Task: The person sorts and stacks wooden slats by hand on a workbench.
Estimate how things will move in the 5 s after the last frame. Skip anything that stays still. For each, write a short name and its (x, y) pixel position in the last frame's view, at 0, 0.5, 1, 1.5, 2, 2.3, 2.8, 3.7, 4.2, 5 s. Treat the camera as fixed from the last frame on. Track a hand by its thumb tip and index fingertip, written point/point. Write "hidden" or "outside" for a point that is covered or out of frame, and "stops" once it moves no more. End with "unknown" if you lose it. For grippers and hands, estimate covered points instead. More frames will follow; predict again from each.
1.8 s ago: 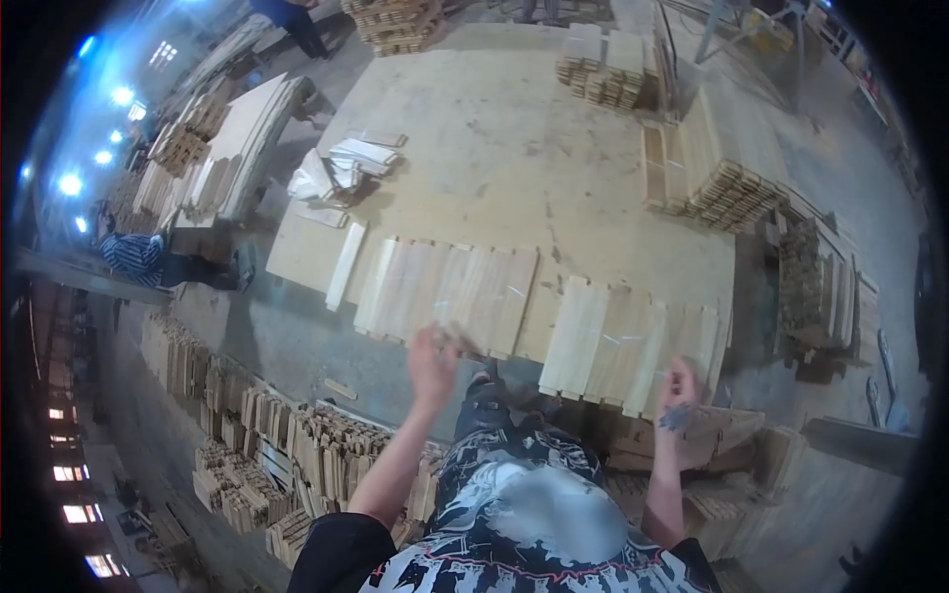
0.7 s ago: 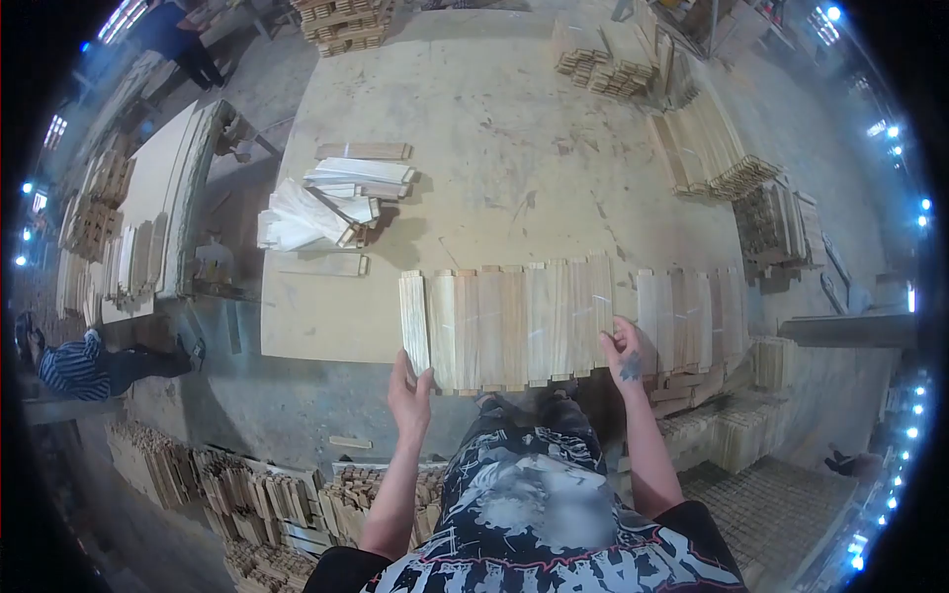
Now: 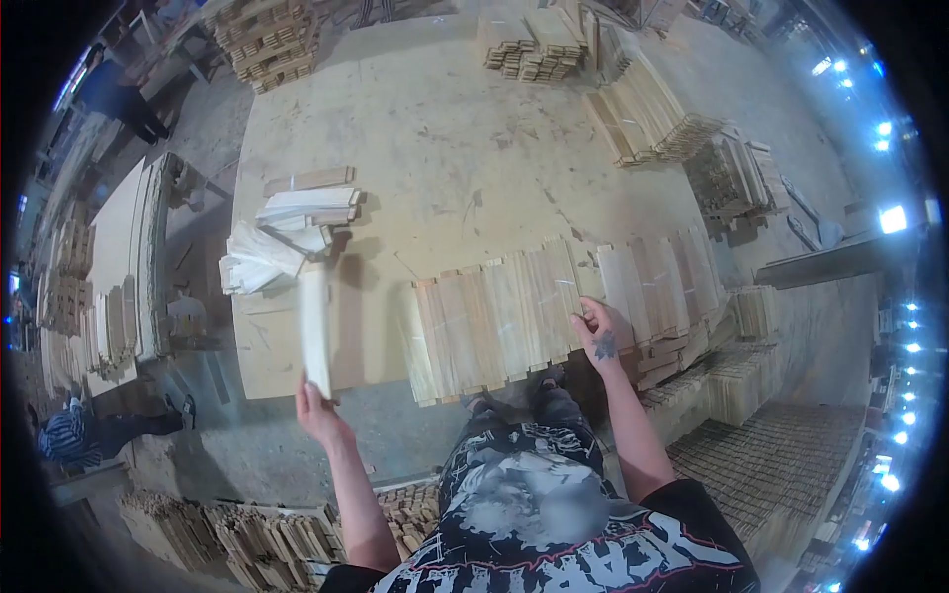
white wooden slat: (314, 329) (275, 295) stops
pale cream wooden slat: (418, 344) (418, 344) (408, 338) (292, 353) (285, 317) stops
brown wooden slat: (607, 127) (607, 127) (607, 127) (606, 124) (608, 148) (564, 155) (569, 150) (553, 146) stops
chalk-marked tan slat: (623, 125) (623, 125) (623, 125) (623, 125) (623, 125) (623, 125) (623, 125) (603, 127) (476, 260) (414, 341)
left hand: (308, 385)/(304, 370) (309, 316)/(294, 308) (401, 362)/(392, 367) (297, 357)/(306, 359) (370, 334)/(367, 327) (402, 319)/(405, 311) (379, 340)/(385, 337) (429, 351)/(433, 350) (481, 314)/(471, 302) (425, 404)/(429, 408)
right hand: (573, 321)/(581, 302) (596, 296)/(601, 283) (622, 175)/(625, 176) (618, 158)/(619, 166) (611, 195)/(612, 190) (606, 231)/(608, 225) (546, 179)/(580, 165) (611, 158)/(628, 153) (501, 323)/(500, 304) (580, 342)/(593, 325)

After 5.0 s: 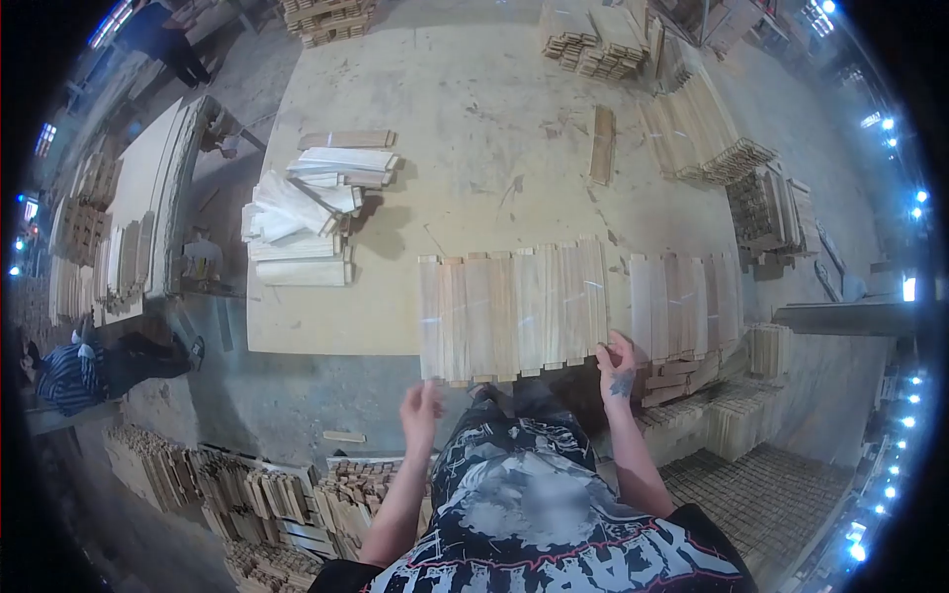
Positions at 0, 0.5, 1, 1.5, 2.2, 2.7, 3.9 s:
chalk-marked tan slat: (430, 319) (428, 315) (404, 321) (417, 318) (446, 319) hidden hidden
bundle of tan wooden slats: (519, 313) (517, 314) (501, 326) (496, 327) (493, 319) (501, 314) (348, 421)
left hand: (431, 385)/(434, 389) (422, 362)/(427, 365) (401, 364)/(406, 369) (441, 366)/(444, 360) (478, 370)/(477, 358) (510, 373)/(456, 348) (335, 503)/(309, 462)
right hand: (598, 348)/(613, 333) (603, 345)/(614, 329) (587, 360)/(588, 353) (543, 372)/(546, 371) (515, 379)/(518, 373) (523, 379)/(521, 381) (337, 471)/(313, 418)

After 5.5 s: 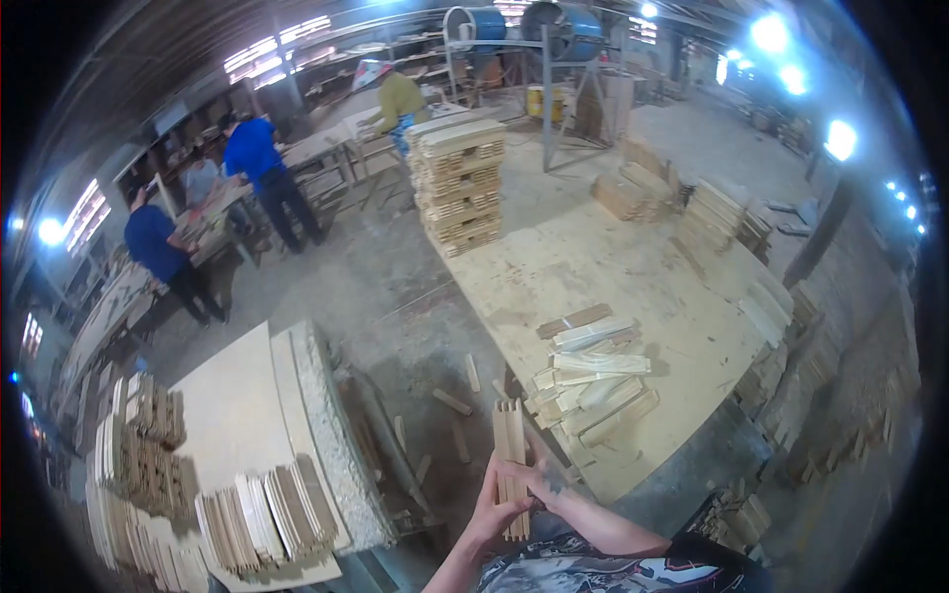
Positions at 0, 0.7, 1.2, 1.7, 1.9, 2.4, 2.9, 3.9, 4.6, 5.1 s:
bundle of tan wooden slats: (512, 466) (499, 112) (485, 101) (480, 108) (471, 109) (480, 110) stops
left hand: (530, 500)/(508, 455) (481, 135)/(452, 120) (475, 112)/(463, 110) (466, 113)/(450, 107) (460, 102)/(442, 96) (453, 94)/(444, 107) (554, 206)/(545, 188) (730, 409)/(725, 407) (742, 346)/(736, 348) (772, 335)/(764, 337)
right hand: (499, 466)/(519, 425) (676, 425)/(698, 424) (661, 456)/(666, 456) (653, 481)/(658, 474) (652, 471)/(660, 470) (653, 440)/(666, 452) (636, 482)/(636, 488) (743, 527)/(742, 525) (802, 305)/(802, 303) (783, 299)/(781, 295)

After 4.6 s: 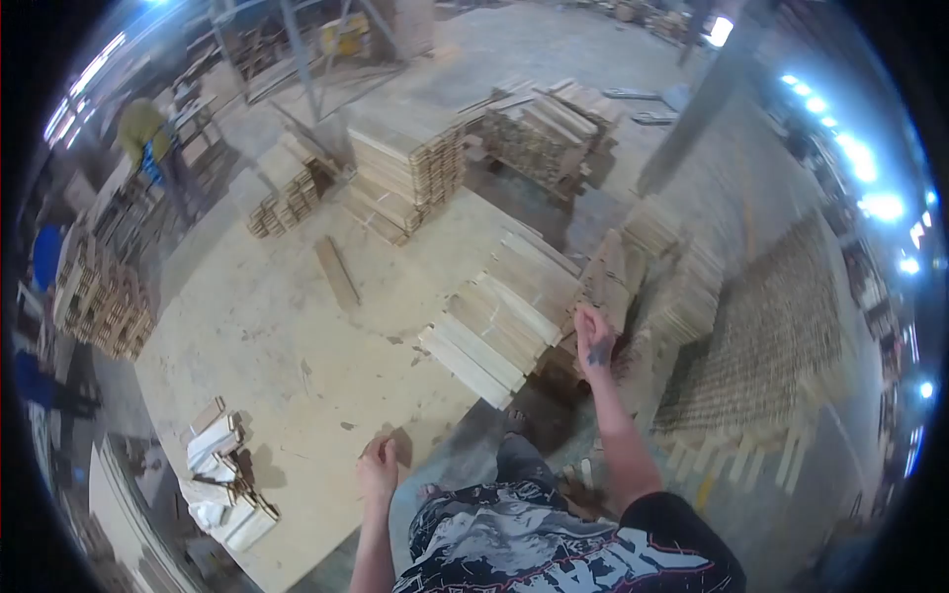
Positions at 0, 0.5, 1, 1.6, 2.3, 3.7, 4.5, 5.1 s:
bundle of pale wooden slats: (501, 316) (485, 327) (434, 412) (436, 415) (431, 413) (386, 548) outside outside
left hand: (392, 441)/(389, 439) (471, 409)/(460, 408) (402, 501)/(402, 499) (429, 478)/(433, 476) (458, 458)/(445, 457) (441, 588)/(380, 571) unknown
right hand: (578, 319)/(581, 309) (552, 289)/(549, 280) (507, 382)/(506, 363) (498, 407)/(498, 401) (477, 442)/(475, 429) (382, 557)/(363, 538) outside unknown

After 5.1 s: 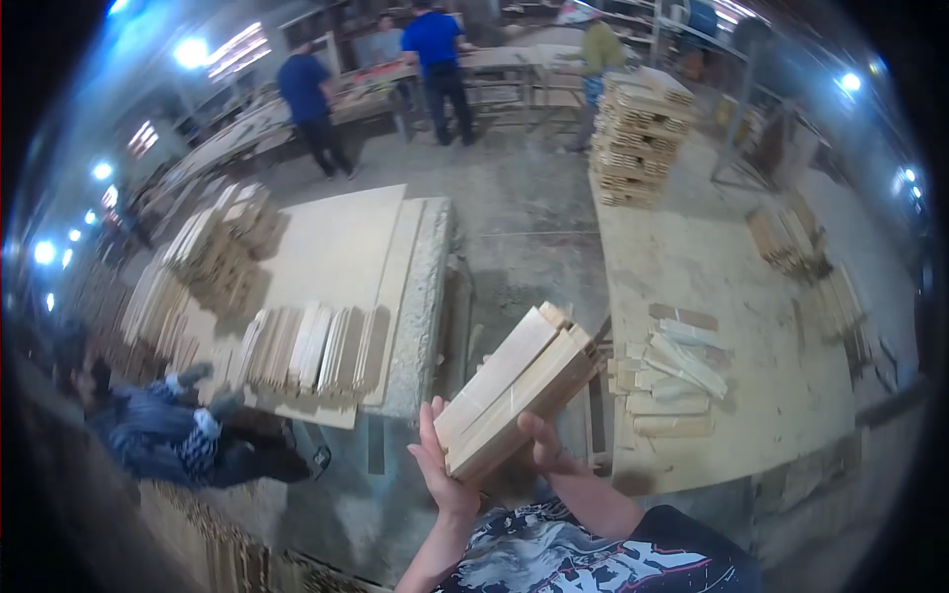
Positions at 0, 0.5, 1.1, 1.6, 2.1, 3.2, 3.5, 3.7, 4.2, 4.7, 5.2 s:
bundle of pale wooden slats: (515, 393) (592, 296) (634, 228) (622, 93) (632, 69) (632, 73) stops
left hand: (407, 447)/(432, 404) (532, 307)/(541, 314) (632, 228)/(629, 239) (621, 96)/(624, 105) (638, 69)/(640, 76) (607, 46)/(607, 66) (615, 50)/(628, 68) (610, 49)/(626, 68) (611, 49)/(631, 66) (554, 78)/(567, 88) (680, 311)/(669, 331)
right hand: (525, 419)/(506, 361) (636, 287)/(587, 269) (671, 219)/(624, 210) (643, 95)/(649, 98) (643, 75)/(657, 72) (649, 85)/(671, 96) (635, 76)/(668, 95) (638, 79)/(671, 98) (636, 78)/(670, 97) (672, 242)/(696, 248) (495, 465)/(495, 468)

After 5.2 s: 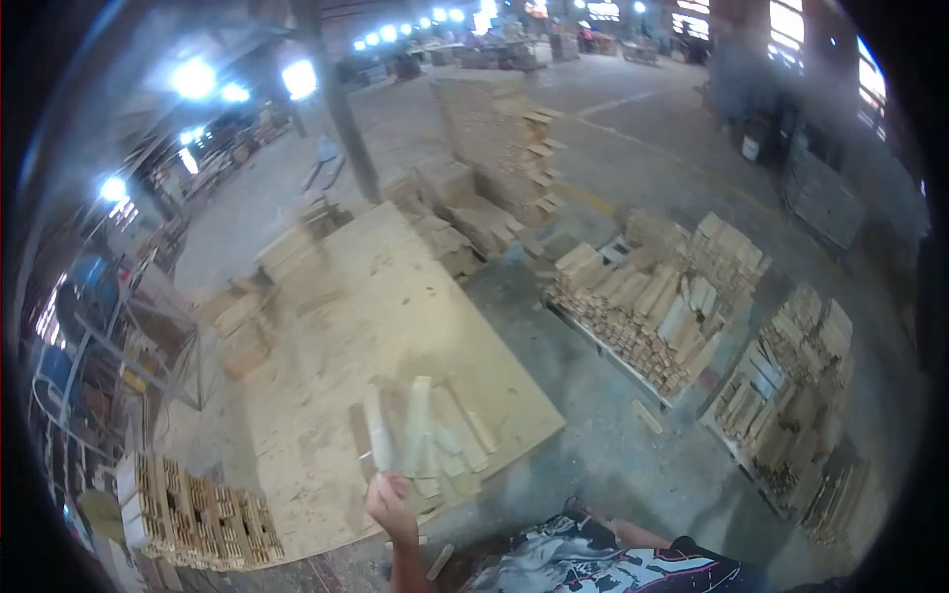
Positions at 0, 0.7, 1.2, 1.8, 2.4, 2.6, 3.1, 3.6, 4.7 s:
bundle of light wooden slats: hidden hidden hidden (278, 255) (278, 255) (278, 257) (278, 246) (276, 244) (383, 254)
left hand: (384, 473)/(407, 475) (543, 336)/(548, 345) (486, 259)/(492, 263) (409, 258)/(413, 262) (327, 240)/(310, 253) (315, 244)/(298, 258) (288, 230)/(291, 252) (286, 227)/(294, 241) (405, 254)/(411, 257)
right hand: (598, 523)/(599, 520) (673, 442)/(671, 454) (645, 332)/(651, 337) (490, 220)/(488, 224) (376, 200)/(372, 204) (369, 200)/(365, 204) (345, 203)/(342, 207) (342, 208)/(340, 214) (396, 248)/(386, 251)

